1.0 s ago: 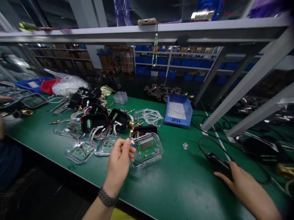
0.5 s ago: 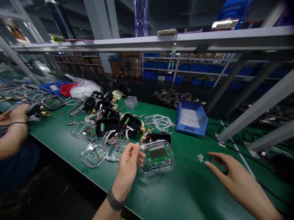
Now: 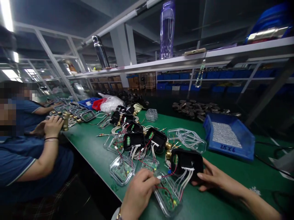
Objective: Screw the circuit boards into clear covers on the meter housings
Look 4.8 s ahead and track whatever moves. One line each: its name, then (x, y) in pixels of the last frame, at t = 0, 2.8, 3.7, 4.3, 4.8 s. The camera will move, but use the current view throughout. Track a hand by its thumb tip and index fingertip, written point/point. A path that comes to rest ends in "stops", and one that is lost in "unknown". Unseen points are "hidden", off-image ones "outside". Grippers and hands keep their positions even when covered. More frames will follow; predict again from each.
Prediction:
black meter housing with cables: (186, 164) (171, 156) stops
clear cover with circuit board: (168, 196) (149, 175) stops
black meter housing with cables: hidden outside outside (182, 196) (186, 194)

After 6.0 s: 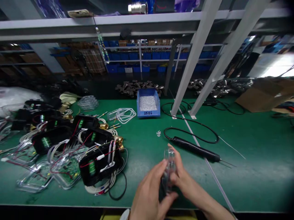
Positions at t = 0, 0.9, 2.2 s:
clear plastic cover: (169, 171) (141, 178) (120, 182)
left hand: (177, 199)/(166, 164) (81, 177)/(66, 172) (93, 167)/(81, 149)
right hand: (174, 172)/(171, 146) (149, 167)/(150, 161) (101, 141)/(108, 141)

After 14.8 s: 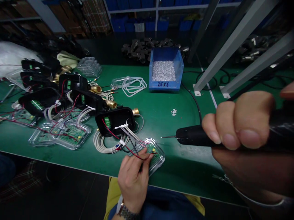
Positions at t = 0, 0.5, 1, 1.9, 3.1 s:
black electric screwdriver: hidden hidden hidden (170, 133) (234, 74)

